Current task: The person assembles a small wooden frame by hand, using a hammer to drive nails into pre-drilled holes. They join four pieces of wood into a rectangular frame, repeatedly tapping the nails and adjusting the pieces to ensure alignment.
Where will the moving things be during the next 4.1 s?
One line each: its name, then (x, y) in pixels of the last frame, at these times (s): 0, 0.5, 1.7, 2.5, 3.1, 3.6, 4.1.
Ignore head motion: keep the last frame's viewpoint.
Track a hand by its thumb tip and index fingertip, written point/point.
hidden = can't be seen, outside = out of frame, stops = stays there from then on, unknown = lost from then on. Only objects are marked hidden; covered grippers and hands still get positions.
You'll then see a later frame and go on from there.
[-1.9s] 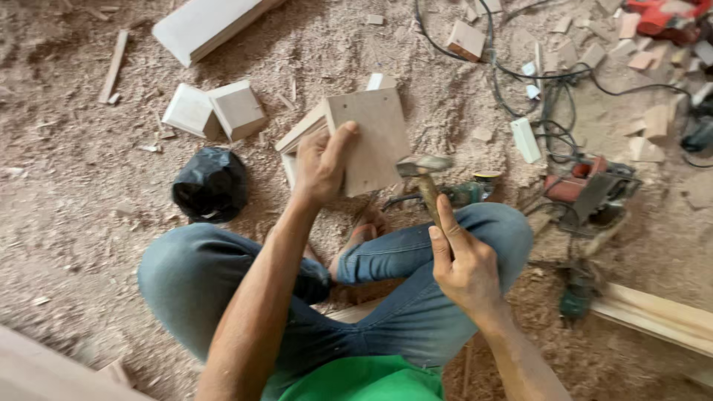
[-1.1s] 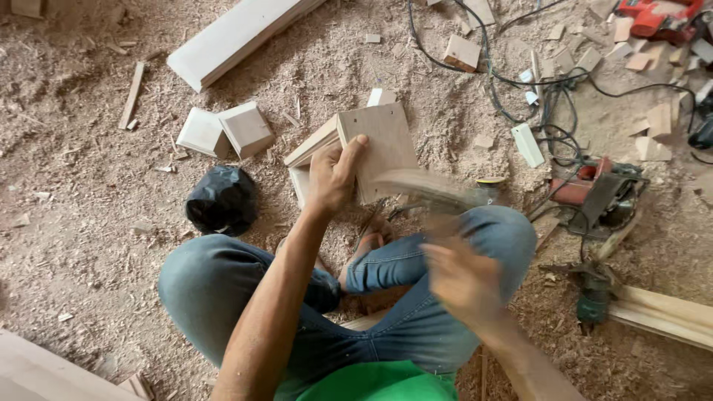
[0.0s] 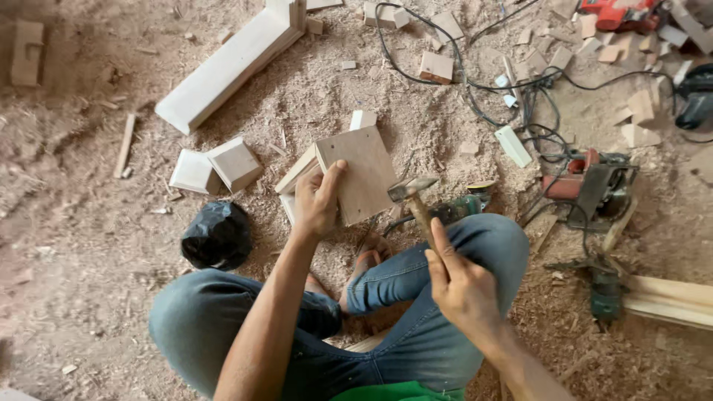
wooden-handled hammer: (423, 221) (475, 107) (456, 105) (413, 134) (411, 135) (371, 152) (368, 144)
rectangular wooden frame: (339, 178) (358, 195) (371, 193) (353, 162) (357, 163) (335, 172) (319, 167)
left hand: (339, 165)/(348, 176) (417, 199)/(421, 192) (344, 215)/(347, 220) (317, 156)/(300, 125) (339, 217)/(343, 139) (299, 210)/(297, 140) (200, 232)/(199, 233)
right hand: (432, 258)/(444, 222) (456, 139)/(448, 144) (444, 147)/(453, 143) (386, 184)/(385, 178) (378, 183)/(380, 184) (355, 218)/(348, 197) (349, 216)/(342, 201)

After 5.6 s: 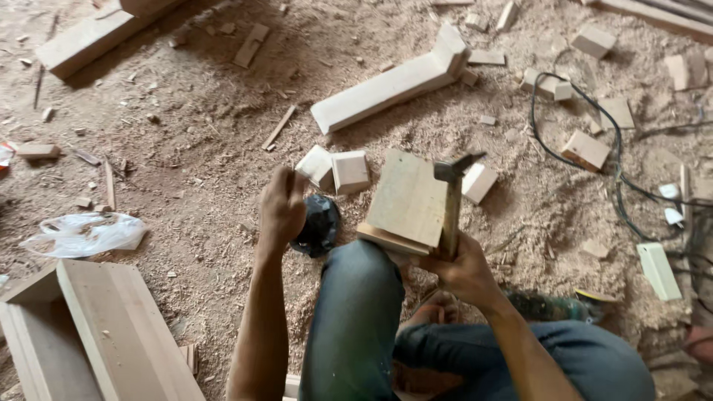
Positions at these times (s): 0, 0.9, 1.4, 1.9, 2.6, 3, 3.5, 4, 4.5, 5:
wooden-handled hammer: (452, 206) (524, 192) (549, 173) (553, 187) (488, 169) (504, 169) (551, 201) (519, 274) (547, 257) (488, 250)
rectangular wooden frame: (403, 206) (419, 204) stops
small metal nail: hidden (442, 175) (458, 195) (460, 213) (436, 215) (436, 215) (435, 215) hidden hidden hidden
left hand: (301, 178)/(306, 184) (433, 177)/(432, 174) (433, 173)/(432, 179) (391, 145)/(390, 161) (434, 218)/(439, 205) (430, 220)/(432, 210) (436, 218)/(437, 214) (444, 231)/(441, 225) (438, 235)/(441, 228) (433, 230)/(439, 227)
right hand: (420, 263)/(420, 245) (468, 228)/(475, 238) (473, 200)/(481, 199) (477, 212)/(493, 217) (447, 215)/(455, 223) (454, 208)/(460, 215) (496, 239)/(502, 261) (513, 306)/(527, 290) (530, 294)/(560, 252) (496, 293)/(506, 251)

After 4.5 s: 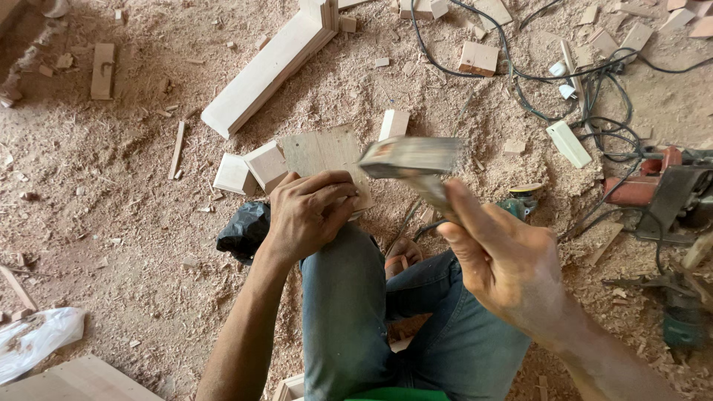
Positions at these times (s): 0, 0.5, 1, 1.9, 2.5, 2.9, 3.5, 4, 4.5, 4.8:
wooden-handled hammer: (435, 189) (397, 196) (394, 169) (401, 175) (399, 175) (400, 174) (346, 210) (382, 199) (403, 181) (390, 193)
left hand: (349, 201)/(350, 193) (341, 198)/(347, 192) (305, 179)/(313, 147) (265, 234)/(269, 225) (309, 213)/(310, 203) (311, 209)/(309, 202) (313, 216)/(309, 205) (312, 216)/(308, 207) (347, 224)/(316, 122) (341, 228)/(368, 144)
right hand: (435, 230)/(441, 181) (419, 233)/(414, 190) (361, 201)/(372, 205) (370, 199)/(382, 202) (369, 199)/(381, 203) (368, 201)/(379, 206) (377, 233)/(362, 194) (378, 228)/(376, 200) (401, 207)/(405, 184) (392, 216)/(394, 193)

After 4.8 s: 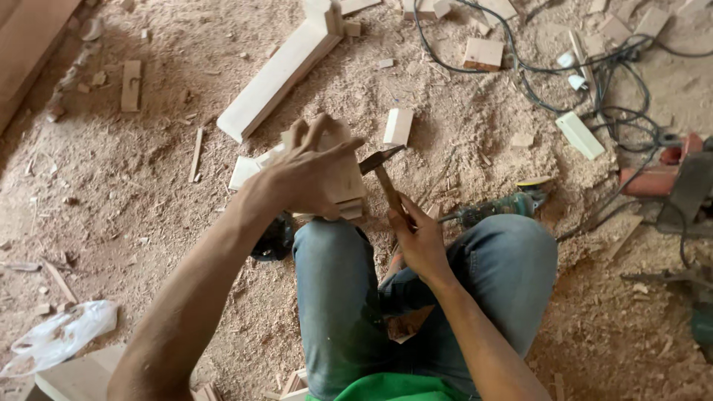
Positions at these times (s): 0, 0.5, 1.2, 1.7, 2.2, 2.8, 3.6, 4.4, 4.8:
wooden-handled hammer: (390, 192) (418, 198) (387, 227) (393, 225) (387, 226) (370, 188) (366, 203) (397, 183) (494, 150)
rectangular wooden frame: (329, 173) (337, 177) (352, 185) (353, 189) (349, 182) (323, 177) (316, 180) (313, 180) (277, 189)
left hand: (339, 226)/(363, 144) (334, 220)/(357, 156) (330, 228)/(351, 166) (323, 225)/(348, 167) (324, 223)/(347, 168) (338, 216)/(347, 168) (350, 214)/(353, 165) (333, 223)/(350, 167) (223, 239)/(199, 148)
right hand: (391, 214)/(395, 192) (410, 225)/(410, 203) (390, 259)/(399, 227) (392, 256)/(408, 227) (391, 258)/(403, 229) (388, 215)/(381, 169) (397, 227)/(371, 195) (407, 213)/(404, 179) (499, 142)/(487, 137)

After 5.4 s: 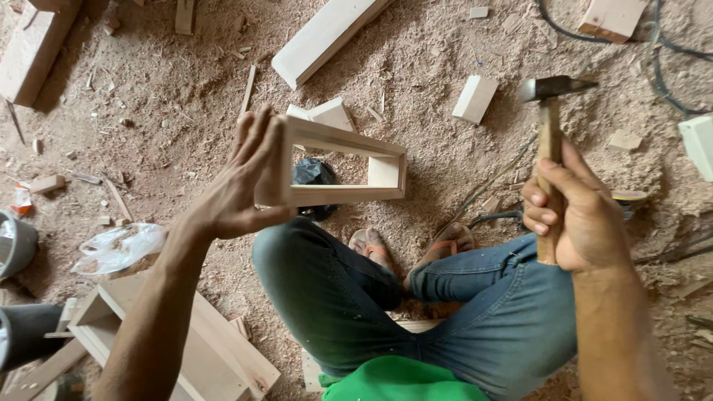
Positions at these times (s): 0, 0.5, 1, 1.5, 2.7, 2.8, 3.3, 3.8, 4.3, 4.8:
wooden-handled hammer: (549, 145) (508, 176) (541, 197) (503, 181) (354, 248) (363, 228) (385, 244) (413, 268) (348, 276) (447, 259)
rectangular wooden frame: (334, 163) (431, 162) (421, 180) (400, 180) (365, 187) (363, 186) (362, 183) (355, 182) (356, 183) (373, 184)
left hand: (283, 207)/(270, 122) (407, 192)/(418, 191) (452, 227)/(461, 201) (396, 190)/(428, 195) (345, 189)/(353, 203) (343, 190)/(352, 204) (346, 188)/(356, 204) (339, 185)/(350, 201) (338, 185)/(349, 200) (382, 183)/(397, 195)
right hand: (546, 166)/(538, 126) (485, 193)/(500, 199) (522, 198)/(528, 204) (475, 199)/(498, 205) (385, 277)/(347, 243) (391, 276)/(359, 238) (407, 268)/(392, 234) (404, 285)/(395, 258) (369, 296)/(316, 294) (443, 288)/(457, 243)

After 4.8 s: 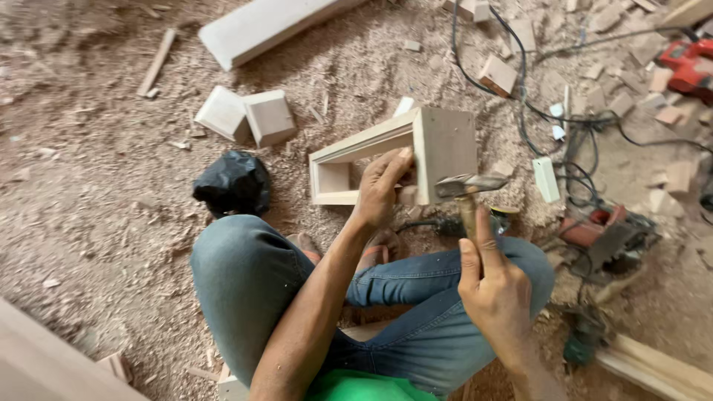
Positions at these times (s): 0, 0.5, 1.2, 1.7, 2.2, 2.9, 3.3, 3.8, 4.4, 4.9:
wooden-handled hammer: (471, 221) (502, 217) (423, 215) (424, 208) (629, 160) (466, 219) (474, 195) (501, 193) (513, 183) (542, 189)
rectangular wooden frame: (396, 158) (400, 153) (369, 150) (370, 156) (375, 158) (381, 157) (351, 157) (280, 156) (298, 144) (434, 142)
left hand: (409, 157)/(416, 170) (437, 166)/(458, 161) (361, 130)/(362, 166) (364, 137)/(368, 170) (362, 139)/(356, 173) (363, 143)/(363, 171) (316, 145)/(329, 157) (174, 137)/(193, 161) (215, 120)/(217, 140) (487, 110)/(472, 145)
right hand: (464, 247)/(485, 206) (488, 238)/(519, 204) (428, 246)/(442, 205) (430, 236)/(439, 192) (486, 185)/(488, 175) (457, 238)/(467, 243) (472, 218)/(462, 231) (507, 195)/(483, 208) (510, 195)/(491, 202) (534, 197)/(520, 202)

